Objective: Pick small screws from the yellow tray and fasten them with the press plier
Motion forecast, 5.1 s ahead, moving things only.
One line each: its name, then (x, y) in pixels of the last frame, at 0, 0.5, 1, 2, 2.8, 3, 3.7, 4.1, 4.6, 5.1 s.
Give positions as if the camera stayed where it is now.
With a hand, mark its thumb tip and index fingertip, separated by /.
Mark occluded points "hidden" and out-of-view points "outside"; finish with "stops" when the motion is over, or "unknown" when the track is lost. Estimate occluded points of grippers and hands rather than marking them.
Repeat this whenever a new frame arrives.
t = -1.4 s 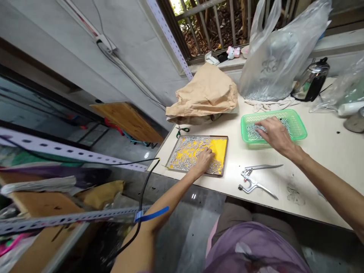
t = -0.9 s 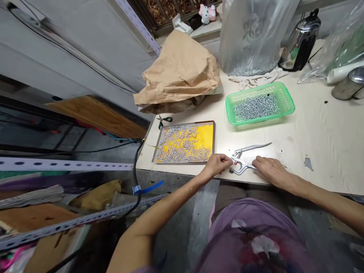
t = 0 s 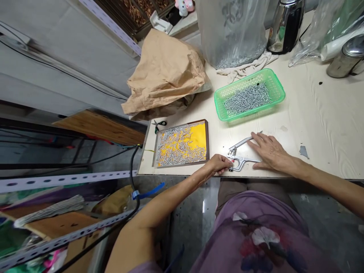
silver press plier: (241, 155) (240, 156) (248, 153) (236, 153) (230, 157) (230, 157) (236, 155) (239, 155) stops
small silver screw: hidden hidden hidden hidden hidden hidden (221, 155) (231, 160) (230, 163) (232, 163)
left hand: (235, 165)/(232, 167) (234, 164)/(229, 169) (252, 160)/(252, 144) (254, 165)/(259, 158) (195, 146)/(200, 145) (197, 146)/(199, 149) (215, 154)/(217, 154) (233, 162)/(229, 165) (237, 166)/(230, 168) (236, 168)/(230, 170)
right hand: (251, 164)/(247, 145) (252, 158)/(249, 144) (254, 162)/(249, 146) (254, 135)/(255, 137) (222, 151)/(220, 152) (220, 113)/(218, 113) (249, 159)/(247, 161) (251, 158)/(251, 162) (248, 163)/(247, 152) (249, 161)/(245, 143)

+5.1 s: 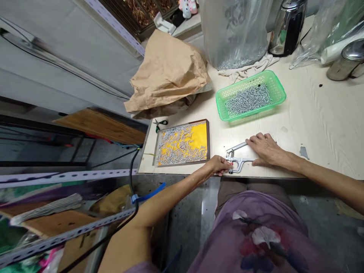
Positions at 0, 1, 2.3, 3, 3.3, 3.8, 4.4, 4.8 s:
silver press plier: (239, 155) (247, 153) (235, 152) (241, 153) (236, 156) (236, 156) (238, 154) (239, 154)
small silver screw: hidden hidden hidden hidden hidden (208, 146) (232, 163) (232, 162)
left hand: (236, 167)/(230, 170) (248, 158)/(247, 151) (231, 172)/(239, 165) (198, 146)/(201, 146) (202, 147)/(204, 150) (206, 148)/(207, 149) (235, 163)/(231, 166) (232, 164)/(231, 166)
right hand: (250, 161)/(245, 143) (252, 157)/(251, 149) (230, 164)/(234, 164) (232, 160)/(236, 163) (223, 157)/(223, 158) (238, 135)/(239, 137) (252, 158)/(252, 162) (254, 158)/(252, 161)

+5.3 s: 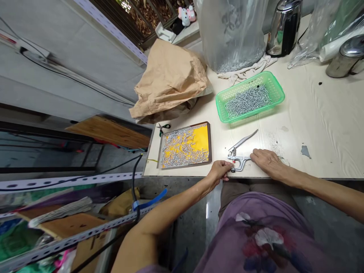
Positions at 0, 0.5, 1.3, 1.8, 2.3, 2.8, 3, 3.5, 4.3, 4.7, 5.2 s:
silver press plier: (241, 154) (240, 157) (240, 157) (248, 154) (249, 157) (240, 154) (239, 153) (232, 155) (240, 152) (240, 154) (241, 156)
small silver screw: hidden hidden hidden hidden hidden hidden hidden hidden (228, 155) (234, 160) (234, 163)
left hand: (236, 163)/(232, 166) (238, 169)/(232, 172) (239, 168)/(234, 172) (250, 164)/(248, 149) (250, 159)/(249, 158) (257, 164)/(262, 157) (261, 166)/(262, 156) (206, 153)/(209, 151) (225, 157)/(225, 159) (233, 163)/(232, 166) (238, 164)/(231, 167)
right hand: (256, 158)/(254, 161) (254, 160)/(252, 162) (252, 160)/(245, 140) (255, 160)/(254, 149) (254, 156)/(254, 159) (258, 138)/(258, 138) (252, 133)/(251, 134) (223, 161)/(224, 163) (251, 160)/(250, 160) (255, 159)/(252, 161) (257, 160)/(253, 163)

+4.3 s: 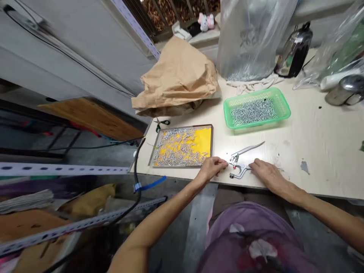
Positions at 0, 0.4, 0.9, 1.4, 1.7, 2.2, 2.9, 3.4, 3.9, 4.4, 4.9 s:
silver press plier: (242, 162) (242, 163) (242, 165) (242, 165) (241, 167) (240, 168) (251, 168) (250, 171) (238, 165) (236, 169) (239, 170)
small silver screw: (230, 163) (234, 169) (234, 171) (233, 173) (233, 176) (233, 176) hidden hidden hidden hidden hidden
left hand: (227, 164)/(226, 166) (234, 171)/(231, 174) (238, 173)/(231, 175) (237, 176)/(230, 179) (239, 179)/(230, 181) (238, 179)/(230, 182) (248, 175)/(251, 158) (248, 173)/(248, 167) (261, 191)/(263, 178) (211, 162)/(213, 159) (202, 153)/(203, 157)
right hand: (252, 171)/(250, 170) (255, 170)/(252, 172) (257, 171)/(252, 174) (256, 172)/(252, 175) (250, 175)/(250, 172) (249, 173)/(247, 156) (255, 175)/(255, 160) (256, 170)/(255, 170) (257, 149)/(256, 150) (225, 174)/(226, 175) (245, 132)/(241, 128)

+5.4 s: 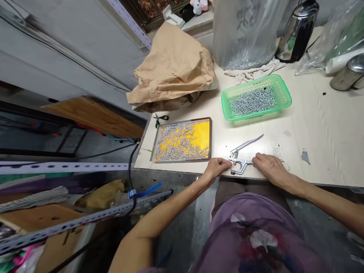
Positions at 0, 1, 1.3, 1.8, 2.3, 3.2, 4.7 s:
silver press plier: (242, 158) (243, 159) (242, 159) (250, 158) (251, 161) (243, 160) (235, 161)
left hand: (234, 163)/(231, 165) (237, 169)/(234, 171) (239, 168)/(233, 172) (250, 166)/(252, 152) (250, 164)/(250, 161) (263, 187)/(266, 175) (204, 137)/(200, 138)
right hand: (257, 162)/(255, 165) (253, 166)/(249, 143) (252, 165)/(251, 147) (255, 163)/(254, 153) (254, 162)/(255, 162) (235, 164)/(236, 165) (201, 138)/(197, 139)

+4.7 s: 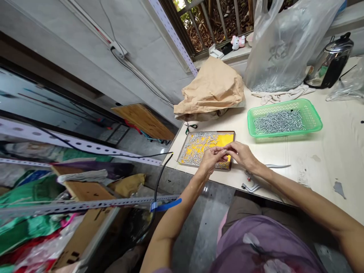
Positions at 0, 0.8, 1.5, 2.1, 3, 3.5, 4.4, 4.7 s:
silver press plier: (256, 177) (256, 177) (259, 175) (258, 177) (258, 177) (266, 178) (260, 169) (258, 170)
small silver screw: (225, 149) (232, 161) (250, 181) (249, 184) (249, 183) hidden hidden hidden
left hand: (229, 150)/(224, 150) (234, 162)/(231, 162) (255, 183)/(247, 185) (250, 186)/(247, 188) (248, 182)/(245, 184) (265, 185)/(269, 169) (267, 179)/(273, 172) (275, 189)/(278, 181)
right hand: (226, 150)/(222, 151) (244, 162)/(240, 163) (274, 186)/(271, 188) (268, 186)/(267, 161) (270, 182)/(268, 171) (274, 186)/(272, 171) (271, 167)/(271, 161) (269, 154)/(268, 153)

